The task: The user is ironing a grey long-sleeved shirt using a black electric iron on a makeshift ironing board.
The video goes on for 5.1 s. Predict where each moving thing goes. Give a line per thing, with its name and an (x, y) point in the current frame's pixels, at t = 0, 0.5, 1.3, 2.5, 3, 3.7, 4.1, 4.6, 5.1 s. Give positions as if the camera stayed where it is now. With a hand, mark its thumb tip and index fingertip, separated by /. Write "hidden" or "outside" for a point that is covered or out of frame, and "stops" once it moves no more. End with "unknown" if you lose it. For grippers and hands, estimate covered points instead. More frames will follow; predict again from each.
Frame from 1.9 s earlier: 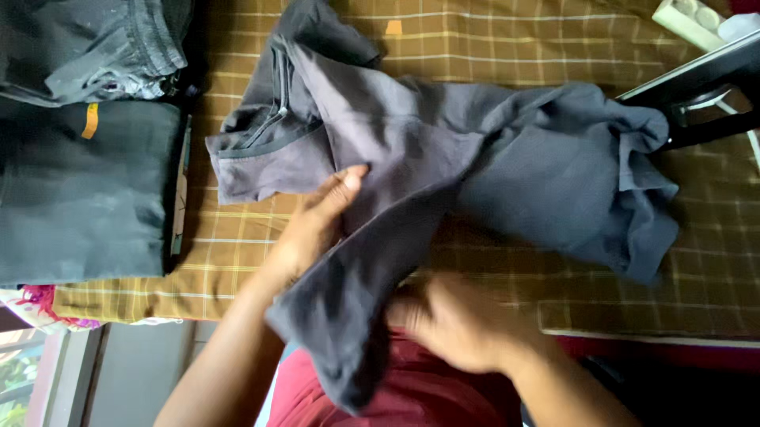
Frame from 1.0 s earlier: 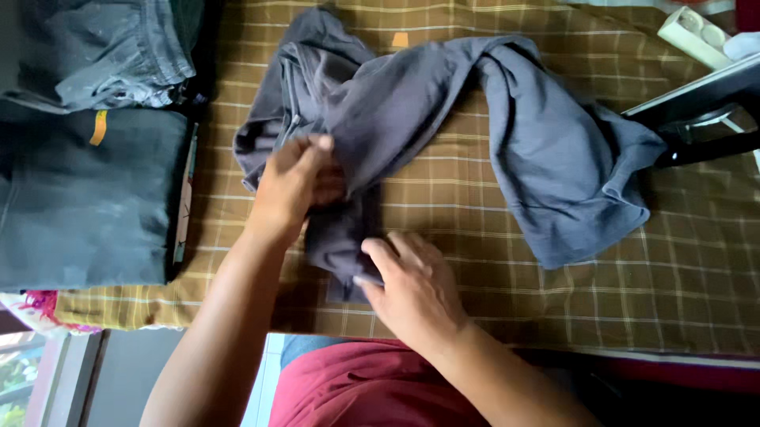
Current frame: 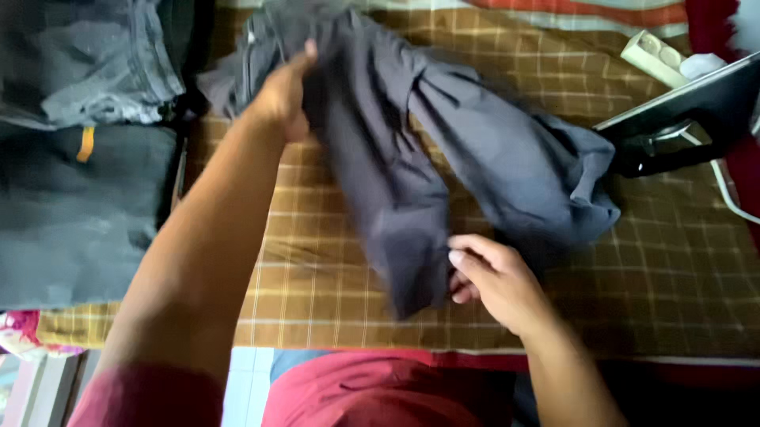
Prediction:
grey long-sleeved shirt: (398, 107) (376, 96) (366, 91) (370, 85) (385, 101) (385, 115) (385, 115) (367, 105) (371, 97)
black electric iron: (679, 125) (679, 125) (679, 125) (679, 125) (679, 125) (687, 106) (482, 225) (424, 184) (398, 192)
left hand: (329, 31)/(321, 55) (328, 115)/(331, 119) (299, 123)/(296, 112) (331, 125)/(331, 96) (324, 123)/(327, 116) (416, 298)/(423, 237) (339, 163)/(313, 155) (340, 148)/(313, 118) (318, 147)/(319, 98)
right hand: (456, 257)/(446, 248) (473, 156)/(471, 125) (401, 252)/(387, 248) (398, 91)/(408, 91) (437, 123)/(448, 114) (703, 115)/(717, 115) (458, 205)/(488, 211) (404, 147)/(437, 136) (370, 151)/(403, 151)

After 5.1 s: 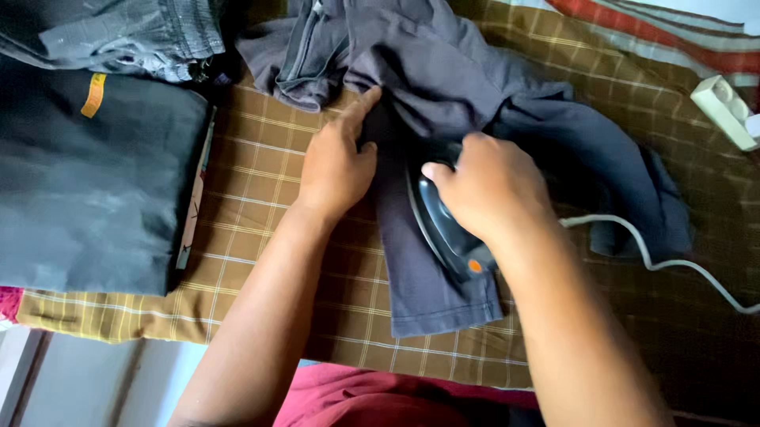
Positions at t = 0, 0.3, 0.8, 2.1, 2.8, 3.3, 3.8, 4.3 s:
grey long-sleeved shirt: (445, 101) (443, 111) (443, 107) (428, 104) (428, 104) (443, 84) (442, 99) (442, 102)
black electric iron: (451, 211) (428, 259) (404, 302) (457, 170) (462, 200) (417, 185) (405, 302) (475, 203)
left hand: (370, 145)/(382, 89) (365, 157)/(368, 92) (357, 145)/(360, 80) (478, 352)/(487, 278) (473, 394)/(489, 307) (370, 86)/(332, 99) (353, 94)/(339, 78) (446, 271)/(424, 198)
right hand: (436, 165)/(467, 168) (413, 235)/(453, 239) (396, 317)/(431, 302) (429, 144)/(475, 141) (433, 182)/(475, 184) (383, 168)/(426, 154) (397, 330)/(433, 315) (460, 175)/(497, 175)

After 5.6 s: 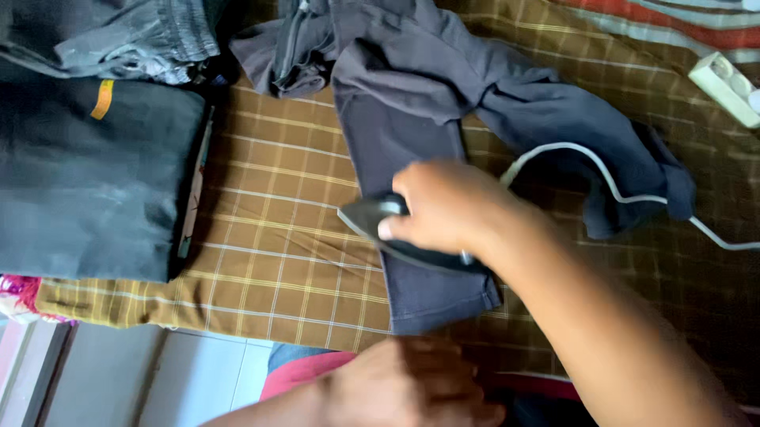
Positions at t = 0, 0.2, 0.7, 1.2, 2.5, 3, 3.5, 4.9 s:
grey long-sleeved shirt: (427, 95) (427, 95) (427, 95) (427, 95) (427, 110) (382, 35) stops
black electric iron: (404, 231) (411, 273) (495, 234) (571, 184) (440, 215) (413, 169) (367, 124) (375, 147)
left hand: (479, 417)/(500, 412) (359, 346)/(392, 329) (490, 326)/(458, 229) (425, 329)/(443, 304) (481, 366)/(516, 361) (485, 388)/(498, 379) (486, 375)/(526, 367) (453, 360)/(470, 293)
right hand: (384, 232)/(413, 218) (390, 296)/(431, 284) (474, 205)/(513, 204) (564, 139)/(604, 107) (422, 211)/(449, 186) (395, 141)/(436, 137) (348, 86)/(382, 79) (348, 121)/(389, 110)

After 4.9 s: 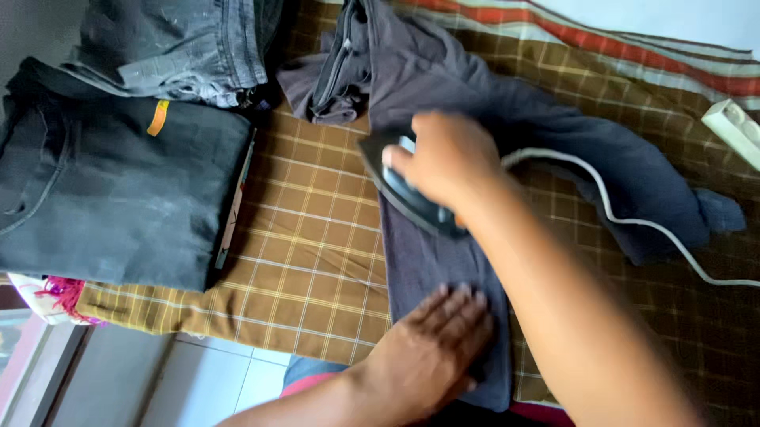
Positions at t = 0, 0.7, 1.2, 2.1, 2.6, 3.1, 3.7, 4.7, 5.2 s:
grey long-sleeved shirt: (445, 95) (445, 95) (445, 95) (445, 95) (445, 95) (481, 172) (474, 171) (454, 156) (477, 162)
black electric iron: (410, 178) (462, 180) (417, 176) (565, 264) (729, 280) (734, 286) (734, 286) (441, 243) (480, 252)
left hand: (473, 387)/(492, 322) (479, 302)/(458, 228) (486, 356)/(507, 317) (475, 286)/(450, 219) (402, 188)/(347, 132) (380, 222)/(381, 202) (458, 336)/(466, 265) (461, 340)/(477, 331) (471, 336)/(478, 322)
right hand: (385, 152)/(421, 144) (443, 160)/(487, 158) (387, 151)/(427, 149) (552, 243)/(586, 245) (745, 222)/outside (478, 266)/(488, 272) (721, 201)/outside (417, 242)/(422, 208) (434, 252)/(440, 222)

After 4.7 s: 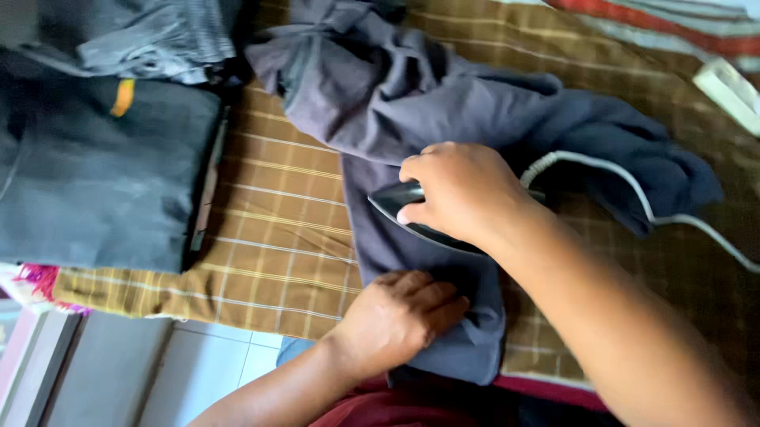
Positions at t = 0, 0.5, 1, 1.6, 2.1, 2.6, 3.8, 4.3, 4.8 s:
grey long-sleeved shirt: (439, 125) (463, 130) (470, 153) (462, 161) (408, 167) (370, 74) (423, 150) (442, 195) (445, 182)
black electric iron: (422, 211) (460, 217) (723, 281) outside stops
left hand: (450, 312)/(465, 302) (460, 308)/(467, 293) (368, 195)/(340, 157) (352, 193)/(353, 193) (131, 155)/(151, 109) unknown
right hand: (403, 216)/(407, 180) (421, 225)/(427, 195) (634, 225)/(683, 214) (639, 214)/(659, 238) outside outside outside (668, 180)/(661, 162) (637, 90)/(629, 89)

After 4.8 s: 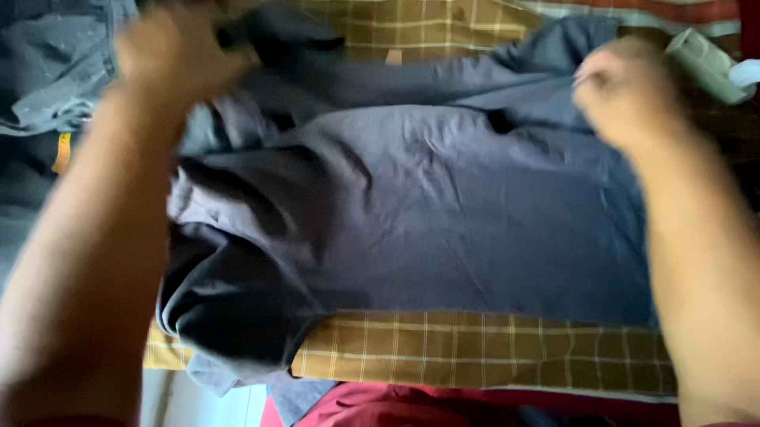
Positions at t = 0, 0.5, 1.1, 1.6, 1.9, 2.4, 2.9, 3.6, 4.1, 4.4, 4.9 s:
grey long-sleeved shirt: (410, 190) (421, 206) (396, 216) (393, 217) stops
black electric iron: outside outside outside outside outside (735, 330) (496, 276) (742, 298) (604, 296) (517, 256) (448, 211)
left hand: (269, 76)/(248, 37) (243, 140)/(224, 104) (209, 306)/(170, 334) (203, 305)/(170, 290) (202, 300)/(154, 280) (397, 333)/(397, 263) (432, 336)/(405, 253) (532, 348)/(542, 273) (516, 365)/(501, 265) (492, 379)/(472, 279) (474, 388)/(467, 292)
right hand: (591, 74)/(584, 73) (596, 123)/(589, 121) (598, 295)/(588, 276) (642, 295)/(642, 285) unknown

